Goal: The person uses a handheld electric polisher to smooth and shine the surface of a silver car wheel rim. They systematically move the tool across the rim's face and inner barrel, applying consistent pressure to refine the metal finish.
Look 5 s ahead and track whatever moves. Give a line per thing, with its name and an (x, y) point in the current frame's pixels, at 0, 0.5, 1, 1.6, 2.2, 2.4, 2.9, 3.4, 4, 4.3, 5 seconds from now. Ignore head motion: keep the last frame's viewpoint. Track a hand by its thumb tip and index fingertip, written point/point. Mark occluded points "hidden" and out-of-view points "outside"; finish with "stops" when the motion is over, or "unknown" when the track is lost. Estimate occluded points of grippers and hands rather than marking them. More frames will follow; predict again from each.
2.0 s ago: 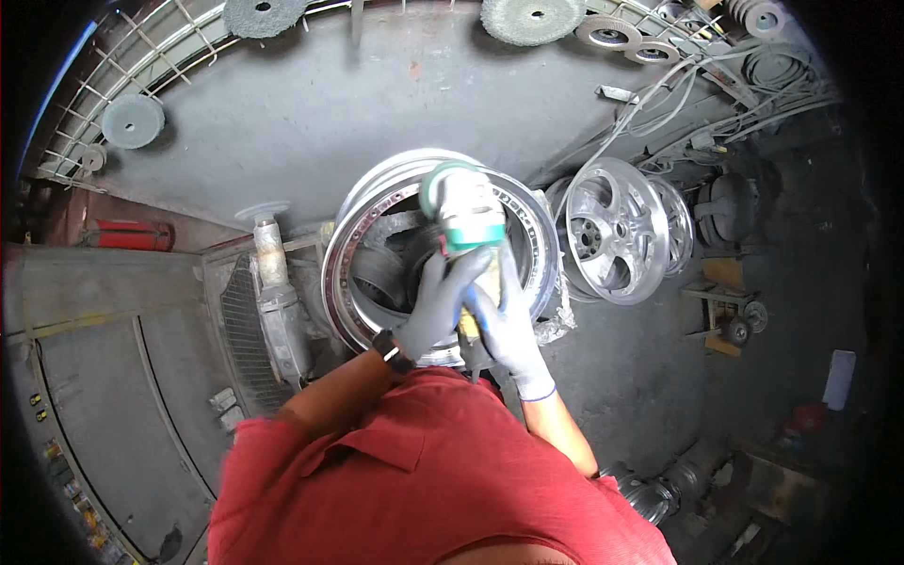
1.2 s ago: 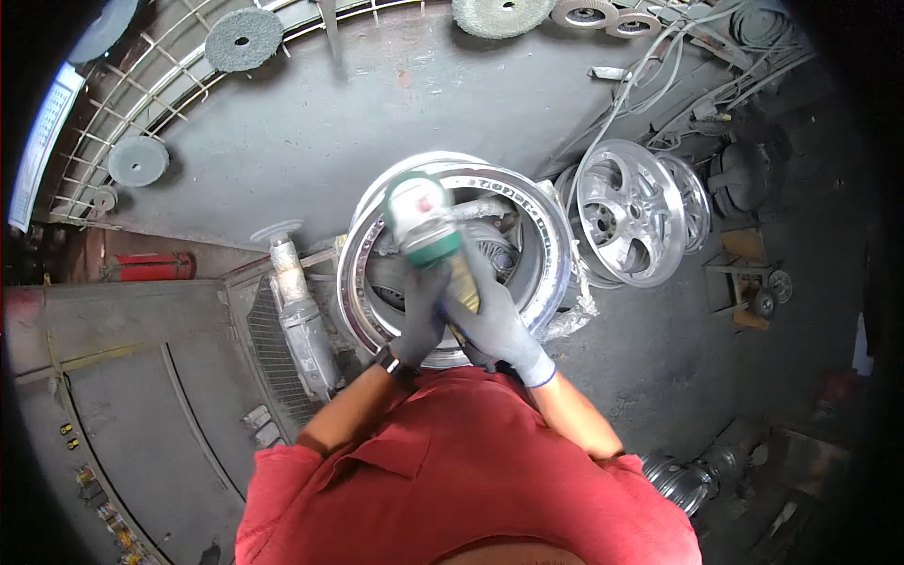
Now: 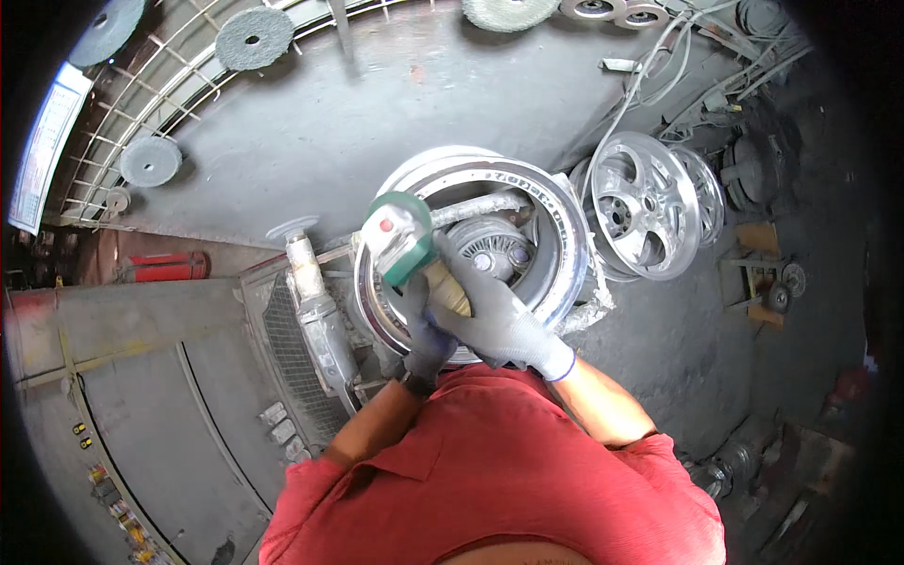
green and yellow electric polisher: (425, 273) (569, 264) (434, 267) (510, 255) (502, 255) (467, 257) (468, 259) (512, 258) (484, 256) (500, 258) (497, 257)
left hand: (403, 278)/(442, 257) (593, 257)/(595, 258) (433, 277)/(439, 250) (516, 264)/(524, 239) (509, 265)/(510, 234) (479, 271)/(478, 235) (478, 272)/(478, 238) (517, 267)/(523, 243) (493, 268)/(496, 235) (508, 269)/(514, 241) (504, 269)/(505, 243)
right hand: (438, 313)/(447, 237) (568, 274)/(574, 252) (451, 305)/(460, 234) (491, 285)/(515, 246) (492, 285)/(526, 234) (476, 288)/(501, 225) (474, 291)/(502, 229) (496, 287)/(524, 249) (479, 290)/(506, 234) (489, 287)/(528, 238) (490, 289)/(520, 238)

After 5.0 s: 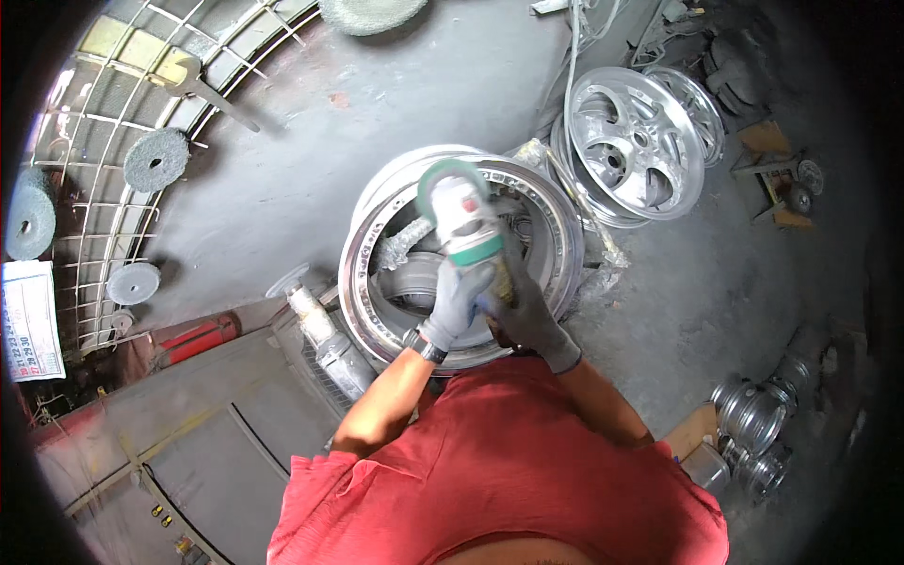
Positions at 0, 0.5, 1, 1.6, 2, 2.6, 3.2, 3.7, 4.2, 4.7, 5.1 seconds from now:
green and yellow electric polisher: (480, 258) (433, 274) (443, 263) (491, 247) (476, 248) (490, 242) (490, 238) (465, 250) (466, 246) (523, 233) (421, 273)
left hand: (490, 271)/(488, 239) (434, 282)/(446, 249) (446, 268)/(459, 244) (493, 253)/(496, 228) (478, 254)/(487, 243) (492, 238)/(508, 226) (488, 241)/(501, 226) (467, 254)/(481, 237) (470, 251)/(479, 240) (527, 231)/(540, 221) (410, 281)/(429, 255)
right hand: (481, 294)/(499, 232) (447, 310)/(458, 231) (455, 304)/(470, 226) (483, 279)/(510, 223) (476, 288)/(504, 214) (485, 276)/(511, 208) (483, 280)/(512, 209) (472, 289)/(496, 212) (465, 289)/(491, 216) (513, 265)/(542, 212) (440, 314)/(444, 237)

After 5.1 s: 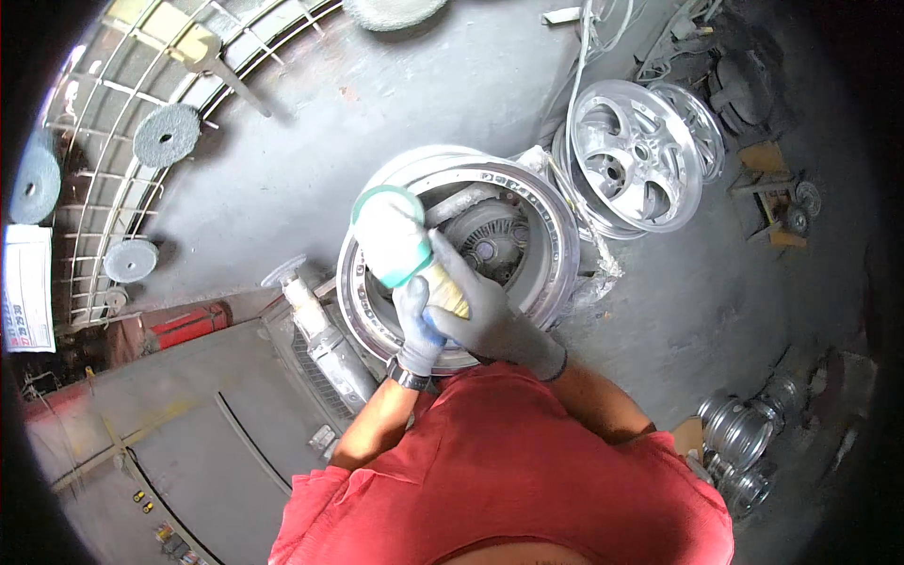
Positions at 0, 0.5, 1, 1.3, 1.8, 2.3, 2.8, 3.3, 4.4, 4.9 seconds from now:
green and yellow electric polisher: (418, 270) (545, 254) (393, 297) (476, 241) (530, 229) (368, 351) (546, 204) (550, 193) (599, 232) (481, 225)
left hand: (407, 277)/(427, 253) (558, 255)/(561, 244) (380, 309)/(409, 274) (470, 242)/(488, 233) (531, 191)/(552, 195) (346, 344)/(321, 314) (537, 139)/(566, 160) (541, 131)/(567, 155) (603, 168)/(617, 191) (453, 172)/(485, 172)
right hand: (436, 311)/(444, 235) (525, 284)/(536, 262) (416, 337)/(408, 262) (476, 280)/(498, 212) (543, 242)/(540, 197) (374, 366)/(351, 298) (572, 186)/(530, 188) (564, 169)/(524, 177) (624, 207)/(578, 202) (486, 245)/(475, 200)

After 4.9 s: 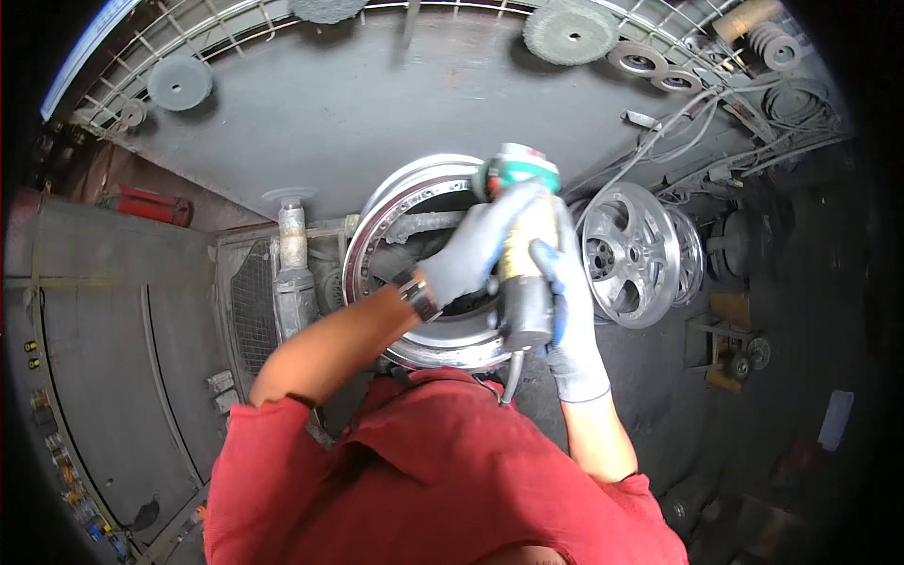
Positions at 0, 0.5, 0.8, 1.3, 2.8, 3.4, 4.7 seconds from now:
green and yellow electric polisher: (525, 237) (424, 262) (558, 258) (543, 268) (439, 258) (540, 266) (548, 300)
left hand: (523, 186)/(541, 200) (385, 240)/(421, 224) (566, 222)/(576, 239) (557, 246)/(561, 250) (424, 256)/(448, 252) (555, 248)/(562, 255) (570, 291)/(560, 293)
right hand: (541, 249)/(529, 216) (437, 299)/(442, 222) (582, 277)/(580, 238) (553, 289)/(546, 258) (446, 314)/(462, 240) (540, 294)/(556, 254) (545, 316)/(536, 298)

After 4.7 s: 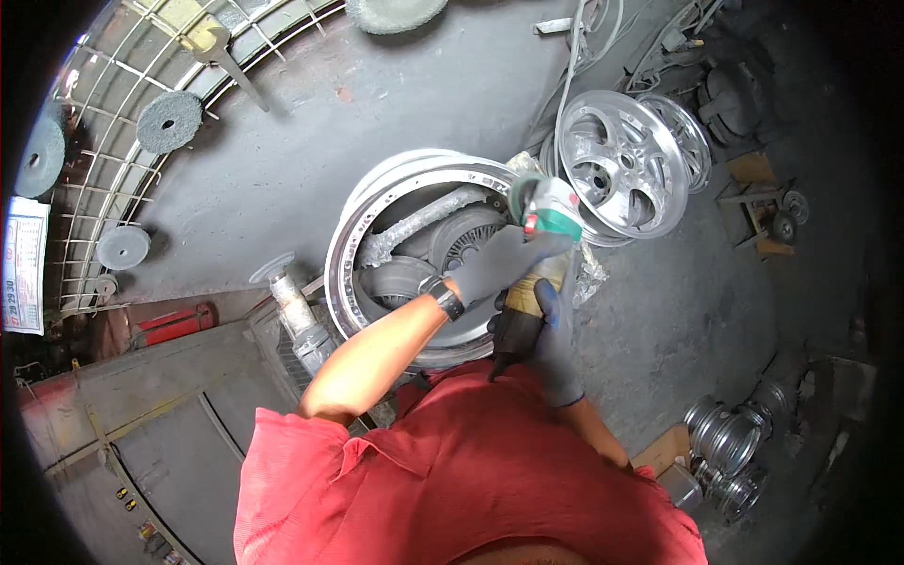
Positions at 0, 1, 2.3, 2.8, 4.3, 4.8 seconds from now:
green and yellow electric polisher: (538, 261) (525, 255) (425, 253) (539, 258) (391, 306) (442, 243)
left hand: (555, 244)/(552, 246) (539, 252)/(540, 248) (433, 260)/(430, 229) (547, 264)/(547, 256) (383, 345)/(388, 310) (450, 249)/(455, 224)
right hand: (536, 282)/(527, 264) (510, 280)/(524, 252) (439, 291)/(452, 223) (524, 283)/(545, 255) (410, 349)/(391, 270) (447, 288)/(454, 226)

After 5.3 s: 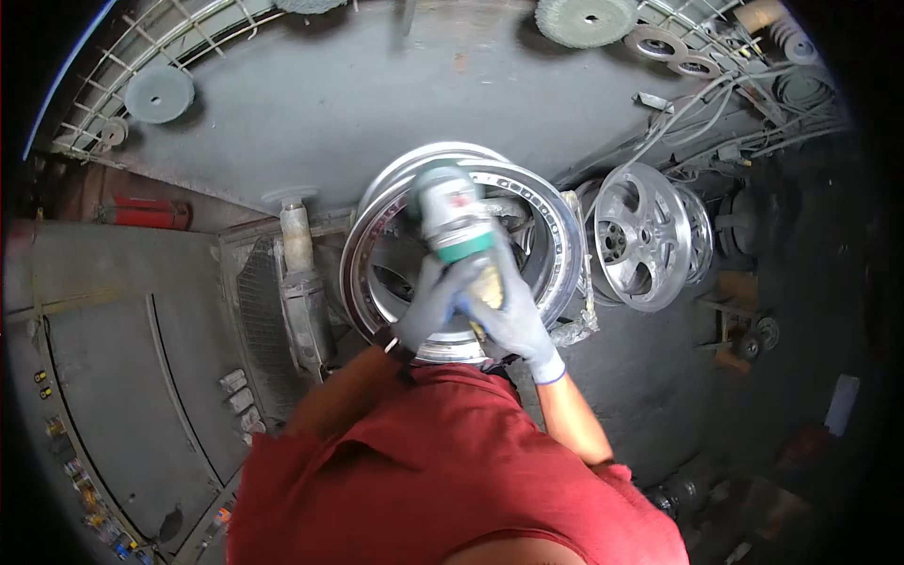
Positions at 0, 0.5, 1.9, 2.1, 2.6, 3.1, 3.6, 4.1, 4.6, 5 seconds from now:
green and yellow electric polisher: (469, 253) (553, 271) (449, 259) (440, 258) (564, 279) (406, 289) (580, 286) (449, 241) (452, 233) (596, 289)
left hand: (480, 265)/(486, 240) (571, 275)/(577, 268) (462, 270)/(467, 243) (450, 266)/(454, 239) (590, 278)/(593, 277) (404, 280)/(409, 249) (618, 256)/(608, 268) (398, 185)/(438, 174) (396, 166)/(438, 160) (639, 254)/(629, 272)
right hand: (466, 297)/(490, 230) (532, 298)/(554, 263) (453, 301)/(479, 233) (450, 302)/(477, 225) (570, 297)/(562, 277) (418, 327)/(424, 243) (603, 284)/(582, 266) (437, 258)/(445, 187) (449, 235)/(452, 172) (628, 293)/(596, 271)

